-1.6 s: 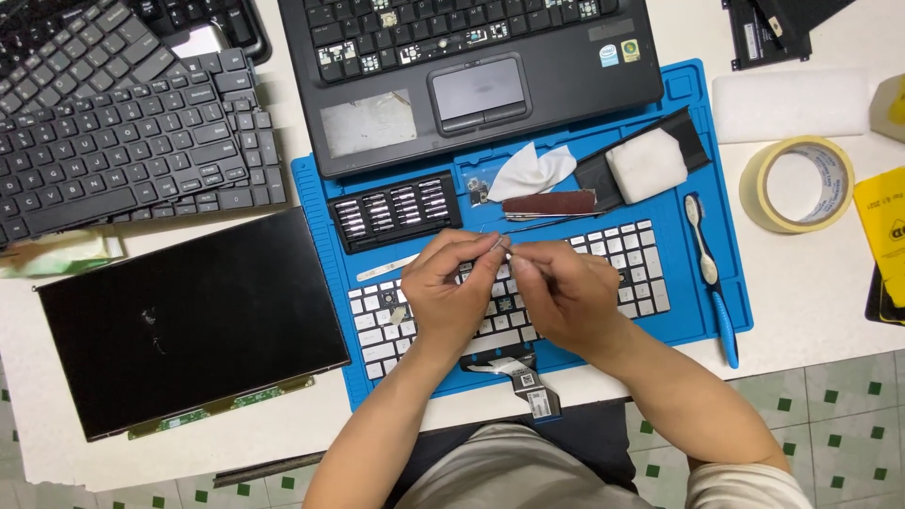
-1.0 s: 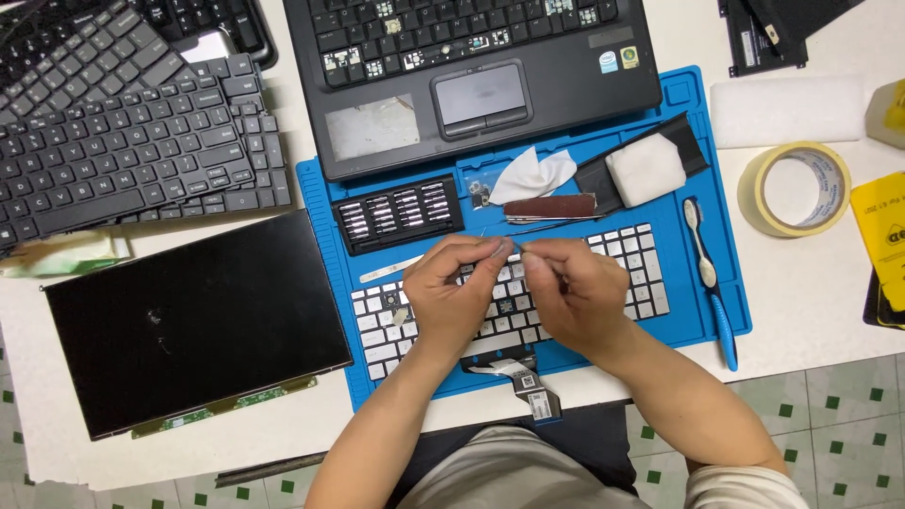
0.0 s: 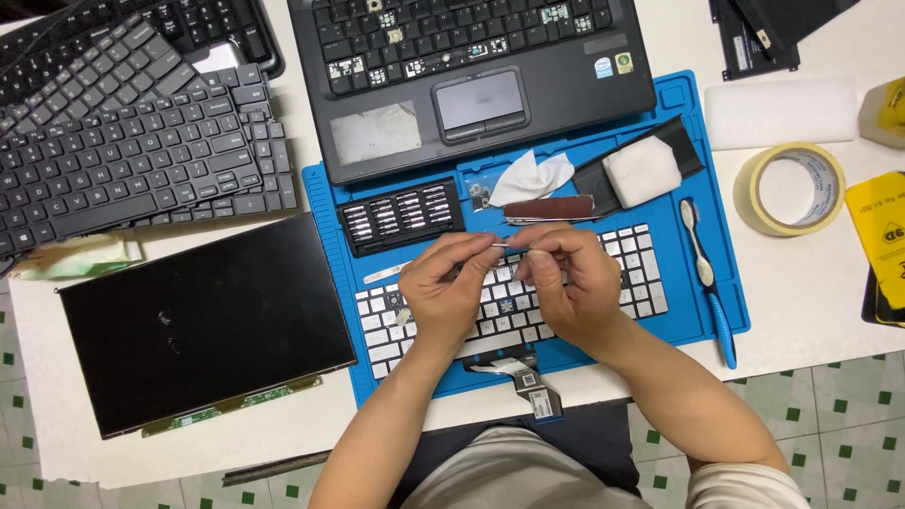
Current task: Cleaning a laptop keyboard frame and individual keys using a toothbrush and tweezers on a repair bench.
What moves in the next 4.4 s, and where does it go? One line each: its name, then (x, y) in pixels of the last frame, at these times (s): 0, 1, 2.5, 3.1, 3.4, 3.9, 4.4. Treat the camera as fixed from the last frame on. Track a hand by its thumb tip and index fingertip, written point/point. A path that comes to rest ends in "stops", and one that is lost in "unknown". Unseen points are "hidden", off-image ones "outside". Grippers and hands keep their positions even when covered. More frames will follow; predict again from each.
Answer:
right hand: (538, 249)/(534, 249) (523, 255)/(513, 250) (525, 254)/(517, 251) (524, 255)/(516, 254) (523, 255)/(514, 253) (519, 258)/(512, 254) (513, 260)/(508, 256)

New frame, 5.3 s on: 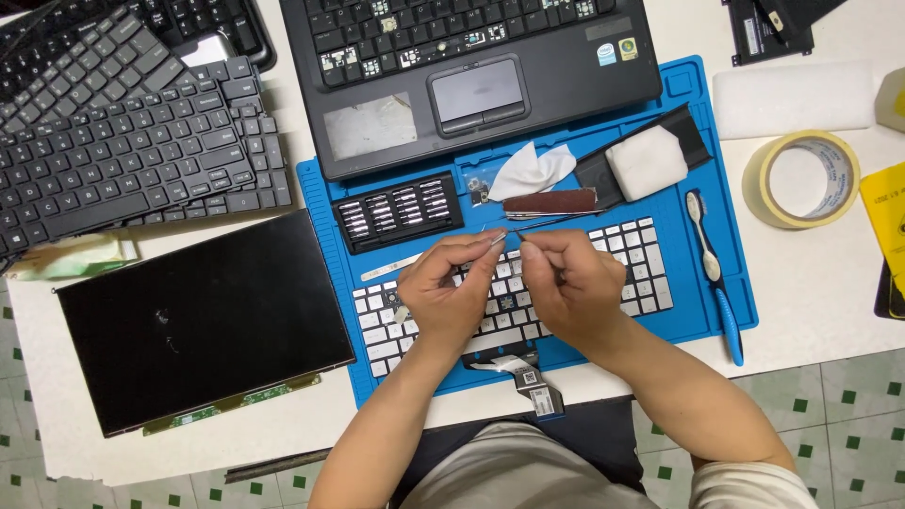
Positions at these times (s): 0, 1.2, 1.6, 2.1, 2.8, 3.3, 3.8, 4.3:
thin metal pick tool: (520, 238) (511, 251) stops
left hand: (506, 243)/(493, 248) (505, 243)/(474, 251) (504, 241)/(477, 251) (500, 242)/(477, 255) stops
right hand: (532, 244)/(523, 242) (522, 258)/(516, 256) (517, 261)/(512, 258) (519, 260)/(514, 260) (516, 262)/(510, 262) (518, 261)/(512, 259) (516, 262)/(511, 263) (519, 256)/(512, 256)

